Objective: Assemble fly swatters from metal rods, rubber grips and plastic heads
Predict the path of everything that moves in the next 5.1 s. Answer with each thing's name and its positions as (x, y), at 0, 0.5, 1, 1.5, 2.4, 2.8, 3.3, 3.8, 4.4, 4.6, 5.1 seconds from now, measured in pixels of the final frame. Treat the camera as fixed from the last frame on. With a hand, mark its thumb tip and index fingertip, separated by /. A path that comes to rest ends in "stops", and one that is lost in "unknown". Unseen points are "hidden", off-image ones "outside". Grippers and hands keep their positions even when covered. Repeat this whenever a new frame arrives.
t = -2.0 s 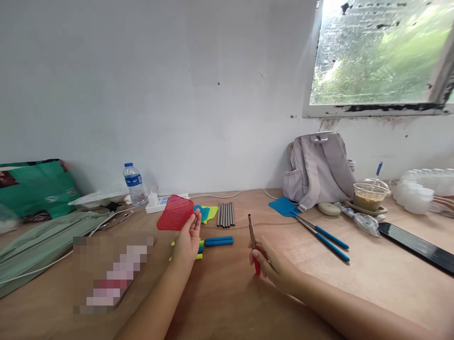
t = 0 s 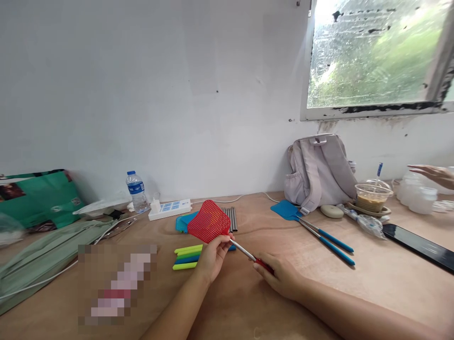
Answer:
red swatter head: (209, 222) (208, 217) (284, 207) (280, 209) stops
metal rod with red grip: (254, 258) (258, 247) (309, 232) (306, 236) stops
blue rubber grip: (227, 249) (227, 249) (227, 249) (227, 249) (227, 249) (227, 249) (227, 249) (229, 250) (231, 252) (234, 252) (243, 250)
metal rod: (236, 219) (236, 219) (236, 219) (236, 219) (236, 219) (236, 219) (236, 219) (236, 219) (244, 220) (246, 221) (266, 212)
left hand: (228, 238)/(227, 235) (223, 231)/(225, 230) (217, 239)/(219, 240) (219, 242)/(221, 243) (216, 247)/(222, 246) (216, 249)/(222, 247) (224, 249)/(230, 246) (228, 254)/(233, 251) (230, 255)/(238, 250) (237, 254)/(243, 252) (241, 244)/(240, 238)
right hand: (256, 266)/(254, 271) (259, 255)/(258, 252) (304, 230)/(306, 234) (303, 225)/(311, 231) (298, 231)/(300, 228) (298, 230)/(300, 229) (266, 247)/(259, 246) (240, 234)/(237, 229) (249, 225)/(253, 226) (253, 226)/(256, 224) (264, 219)/(262, 228)

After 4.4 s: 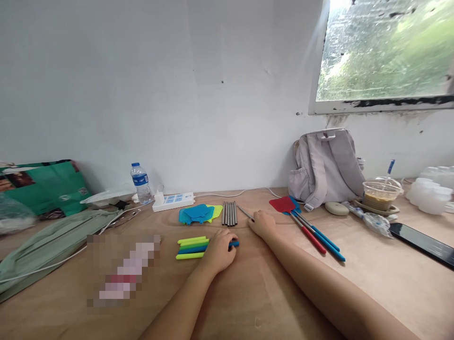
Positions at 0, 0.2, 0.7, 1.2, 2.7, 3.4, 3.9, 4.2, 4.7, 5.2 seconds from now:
blue rubber grip: (233, 244) (236, 244) (245, 242) (251, 244) (259, 249) (288, 252) (278, 249) (275, 250) hidden hidden
metal rod: (246, 213) (247, 214) (269, 206) (277, 221) (261, 216) (289, 214) (283, 216) (278, 218) (271, 218) (267, 239)
blue swatter head: (199, 212) (199, 212) (199, 212) (199, 212) (199, 212) (201, 212) (202, 213) (214, 210) (226, 252) (239, 294)
left hand: (231, 247)/(239, 242) (239, 246)/(244, 244) (242, 236)/(242, 231) (251, 245)/(252, 237) (192, 222)/(205, 210) (197, 222)/(205, 219) (203, 217)/(206, 218) (213, 213)/(215, 209) (234, 229)/(238, 223) (253, 264)/(248, 257)
right hand: (251, 219)/(254, 220) (255, 219)/(257, 218) (267, 213)/(263, 222) (263, 230)/(257, 228) (254, 236)/(255, 240) (281, 219)/(274, 224) (275, 222)/(270, 229) (271, 227)/(267, 236) (272, 227)/(267, 223) (274, 240)/(264, 237)

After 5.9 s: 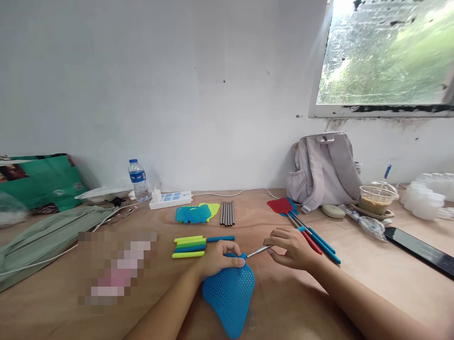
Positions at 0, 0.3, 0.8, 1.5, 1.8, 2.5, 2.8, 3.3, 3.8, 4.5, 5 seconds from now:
blue rubber grip: (299, 230) (301, 230) (298, 232) (292, 244) (298, 247) (330, 252) stops
metal rod: (262, 249) (262, 248) (260, 261) (254, 273) (251, 272) (303, 221) (304, 224) (306, 228) stops
blue swatter head: (230, 294) (226, 296) (217, 306) (214, 310) (205, 305) (284, 202) stops
blue rubber grip: (221, 239) (221, 239) (221, 239) (221, 239) (221, 239) (221, 239) (221, 239) (226, 237) (228, 228) (237, 238) (239, 240)
metal rod: (233, 212) (233, 212) (233, 212) (233, 212) (233, 212) (233, 212) (233, 212) (233, 213) (242, 214) (247, 197) (234, 200)
left hand: (248, 265)/(240, 260) (243, 271)/(237, 263) (243, 282)/(239, 279) (244, 294)/(236, 286) (237, 287)/(239, 278) (213, 229)/(216, 225) (209, 231)/(216, 228) (223, 240)/(228, 237) (229, 225)/(226, 225) (242, 240)/(240, 233) (241, 240)/(241, 236)
right hand: (270, 250)/(263, 249) (271, 248)/(264, 247) (268, 261)/(260, 258) (258, 275)/(255, 272) (254, 278)/(250, 272) (312, 223)/(303, 214) (290, 222)/(282, 214) (237, 226)/(233, 222) (247, 219)/(247, 217) (242, 210)/(244, 210) (236, 218)/(234, 213)

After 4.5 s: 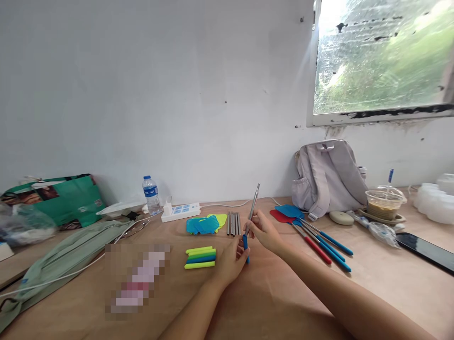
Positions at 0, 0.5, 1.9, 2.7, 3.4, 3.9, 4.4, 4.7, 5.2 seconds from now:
blue rubber grip: (245, 247) (247, 249) (253, 249) hidden hidden (304, 240) (301, 242) (299, 250) (300, 250)
metal rod: (253, 207) (240, 210) (257, 222) (264, 244) (259, 237) (257, 244) (254, 254) (253, 259) (256, 252)
blue swatter head: (204, 225) (204, 225) (204, 225) (207, 222) (230, 267) (230, 271) (210, 253) (211, 256) (212, 248)
left hand: (250, 249)/(248, 243) (249, 249)/(250, 245) (227, 247)/(240, 235) (210, 229)/(217, 227) (235, 238)/(238, 240) (241, 246)/(242, 253) (241, 261)/(241, 263) (240, 264)/(239, 265) (242, 254)/(243, 256)
right hand: (248, 220)/(250, 220) (244, 228)/(241, 223) (254, 218)/(250, 229) (268, 250)/(262, 247) (272, 242)/(265, 239) (269, 247)/(263, 244) (265, 253)/(260, 253) (262, 259)/(260, 260) (263, 256)/(259, 254)

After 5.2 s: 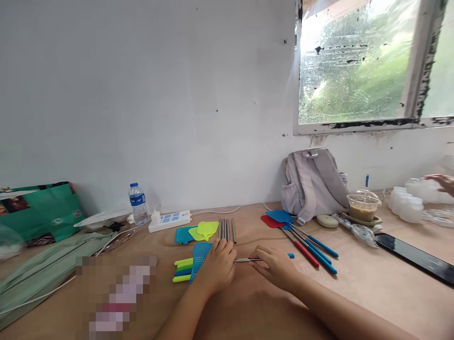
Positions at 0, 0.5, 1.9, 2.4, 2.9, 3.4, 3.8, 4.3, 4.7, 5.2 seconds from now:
blue rubber grip: (289, 256) (306, 227) (324, 247) stops
metal rod: (248, 260) (284, 220) (302, 230) stops
blue swatter head: (202, 259) (256, 210) (281, 215) stops
metal rod: (234, 230) (234, 230) (239, 234) (247, 237) (264, 228) (263, 223) (262, 229) (259, 229) (250, 226) (247, 234)
lime green rubber grip: (183, 279) (183, 279) (183, 279) (183, 279) (209, 272) (254, 259) (253, 265) (252, 267) (255, 264) (253, 268)
left hand: (233, 263)/(234, 265) (199, 242)/(200, 235) (193, 265)/(198, 269) (200, 275)/(200, 276) (195, 279)/(201, 280) (237, 263)/(238, 262) (247, 260)/(249, 257) (250, 267)/(252, 271) (258, 268)/(256, 280) (256, 265)/(254, 275)
right hand: (254, 264)/(251, 262) (298, 227)/(292, 223) (245, 242)/(245, 242) (257, 250)/(257, 253) (257, 238)/(260, 237) (258, 235)/(257, 237) (254, 246)/(252, 246) (252, 245)/(250, 244) (249, 248)/(249, 245) (248, 256)/(250, 258)

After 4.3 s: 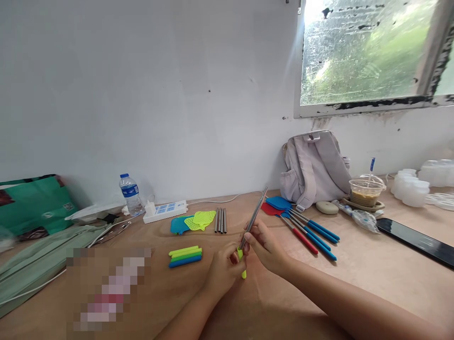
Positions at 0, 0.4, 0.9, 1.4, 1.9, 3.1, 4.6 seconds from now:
metal rod: (254, 218) (245, 215) (242, 224) (240, 229) (241, 230) (240, 231) (245, 224)
left hand: (245, 256)/(247, 261) (253, 258)/(251, 270) (251, 255)/(250, 264) (248, 261)/(247, 272) (246, 263)/(243, 275) (234, 259)/(237, 261) (200, 198)/(205, 196)
right hand: (247, 235)/(245, 234) (244, 238)/(244, 235) (243, 245)/(245, 248) (241, 250)/(242, 254) (245, 254)/(239, 238) (243, 256)/(240, 252) (244, 254)/(242, 245)

